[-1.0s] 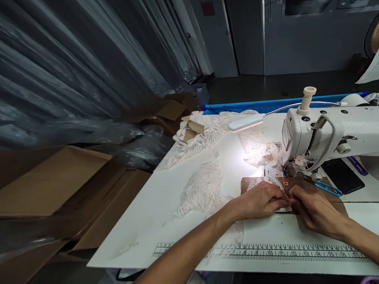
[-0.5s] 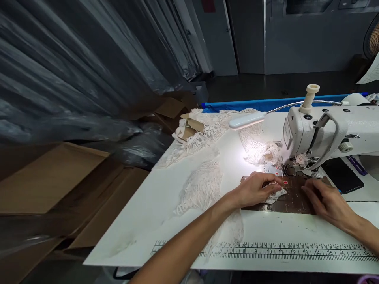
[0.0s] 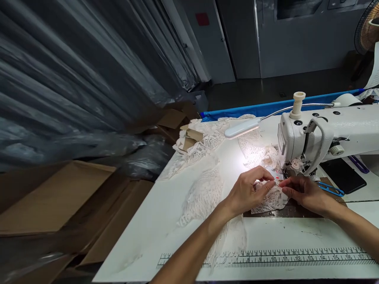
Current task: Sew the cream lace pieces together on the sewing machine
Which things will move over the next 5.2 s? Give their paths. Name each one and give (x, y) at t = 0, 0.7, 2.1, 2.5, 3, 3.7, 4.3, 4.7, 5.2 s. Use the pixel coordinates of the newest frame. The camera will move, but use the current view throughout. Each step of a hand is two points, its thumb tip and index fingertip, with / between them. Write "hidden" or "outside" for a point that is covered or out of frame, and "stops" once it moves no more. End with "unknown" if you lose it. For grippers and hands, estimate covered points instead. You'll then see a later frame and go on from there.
small cream lace piece: (271, 199) (275, 196) (281, 200) (282, 202) (280, 203) (281, 206) (264, 190) (271, 197) (272, 200)
left hand: (275, 182)/(273, 181) (280, 181)/(272, 186) (285, 193)/(277, 184) (285, 192)/(281, 190) (286, 194)/(283, 189) (284, 193)/(282, 193) (266, 184)/(267, 190) (281, 194)/(276, 183) (280, 186)/(273, 180)
right hand: (281, 188)/(279, 189) (283, 191)/(281, 184) (286, 185)/(288, 194) (287, 183)/(287, 191) (282, 199)/(284, 194) (288, 188)/(290, 195) (308, 198)/(301, 200) (277, 198)/(272, 183) (276, 191)/(280, 198)

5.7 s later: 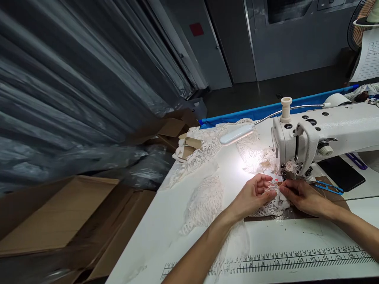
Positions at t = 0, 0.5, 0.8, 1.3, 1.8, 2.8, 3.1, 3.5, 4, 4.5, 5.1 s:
small cream lace piece: (275, 203) (275, 204) (279, 205) (259, 190) (244, 187) (247, 187) (248, 188) (251, 190) (249, 191) (252, 192) (249, 188)
left hand: (281, 193)/(273, 182) (281, 192)/(275, 182) (283, 198)/(277, 184) (252, 173)/(247, 165) (236, 162)/(235, 155) (245, 170)/(241, 164) (246, 172)/(241, 164) (248, 173)/(244, 166) (246, 172)/(242, 164) (249, 174)/(246, 166) (243, 169)/(239, 163)
right hand: (277, 188)/(283, 198) (279, 187)/(279, 192) (280, 184)/(282, 188) (276, 198)/(274, 198) (240, 177)/(248, 181) (250, 167)/(251, 166) (249, 169)/(245, 172) (250, 167)/(251, 175) (250, 168)/(249, 172) (248, 166)/(251, 176) (245, 166)/(249, 170)

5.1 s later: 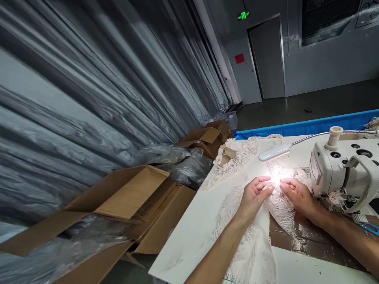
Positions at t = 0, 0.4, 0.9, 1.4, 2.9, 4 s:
small cream lace piece: (281, 208) (280, 206) (280, 207) (280, 208) (277, 201) (277, 202)
left hand: (277, 187)/(271, 179) (276, 189)/(270, 178) (274, 191)/(274, 182) (276, 192)/(276, 187) stops
right hand: (279, 184)/(281, 188) (281, 183)/(282, 190) (281, 188)/(281, 187) (282, 188)/(280, 189) (284, 192)/(281, 192) (283, 193)/(280, 196)

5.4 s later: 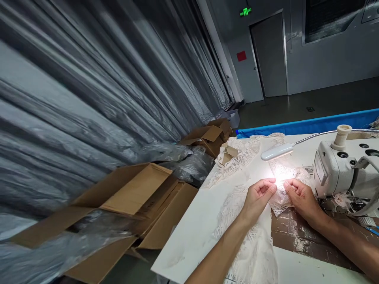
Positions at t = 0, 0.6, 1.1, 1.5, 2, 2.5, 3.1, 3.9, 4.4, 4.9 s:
small cream lace piece: (279, 200) (279, 199) (280, 202) (282, 202) (279, 199) (281, 201) (282, 204) (285, 205) (285, 204) (282, 206)
left hand: (278, 185)/(276, 191) (280, 187)/(272, 179) (285, 191)/(276, 182) (283, 192)/(277, 181) (276, 184)/(271, 177) (279, 189)/(283, 189) (280, 188)/(281, 196) (277, 195)/(282, 197) (274, 194)/(282, 192) (285, 191)/(278, 185)
right hand: (283, 183)/(280, 189) (285, 184)/(283, 183) (286, 188)/(281, 191) (283, 181)/(282, 191) (284, 187)/(282, 182) (283, 187)/(283, 182) (284, 189)/(282, 179) (281, 196)/(279, 184) (283, 188)/(281, 180) (285, 187)/(284, 179)

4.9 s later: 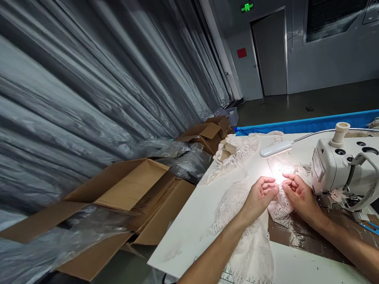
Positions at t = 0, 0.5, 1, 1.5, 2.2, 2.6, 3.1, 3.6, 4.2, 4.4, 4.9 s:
small cream lace piece: (280, 203) (279, 204) (278, 206) (279, 204) (279, 204) (278, 194) (278, 195) (278, 196) (279, 195) (279, 197) (274, 196)
left hand: (282, 187)/(276, 182) (282, 188)/(274, 180) (284, 193)/(275, 180) (285, 192)/(276, 179) (271, 191)/(279, 187) (276, 184)/(277, 179) (280, 187)/(275, 180) (280, 190)/(276, 181) (283, 194)/(279, 184) (280, 189)/(275, 180) (278, 194)/(277, 178)
right hand: (283, 184)/(282, 177) (284, 185)/(283, 178) (284, 189)/(280, 192) (284, 184)/(284, 194) (286, 191)/(281, 192) (290, 188)/(282, 192) (288, 192)/(281, 191) (283, 189)/(280, 193) (284, 191)/(285, 198) (286, 192)/(282, 190) (281, 188)/(281, 194)

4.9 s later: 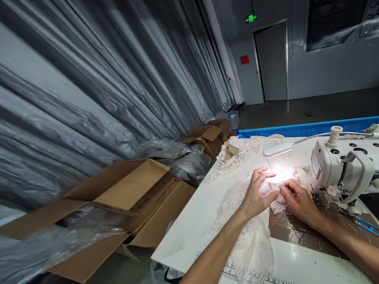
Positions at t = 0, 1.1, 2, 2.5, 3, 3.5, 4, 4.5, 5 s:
small cream lace piece: (275, 194) (275, 207) (274, 208) (275, 209) (292, 268) outside outside outside outside
left hand: (279, 192)/(277, 177) (283, 190)/(281, 182) (284, 194)/(280, 183) (284, 192)/(283, 190) (307, 255)/(304, 259) outside outside outside outside
right hand: (282, 187)/(281, 192) (283, 189)/(284, 195) (284, 191)/(285, 196) (279, 189)/(284, 194) (310, 242)/(315, 259) outside outside outside outside

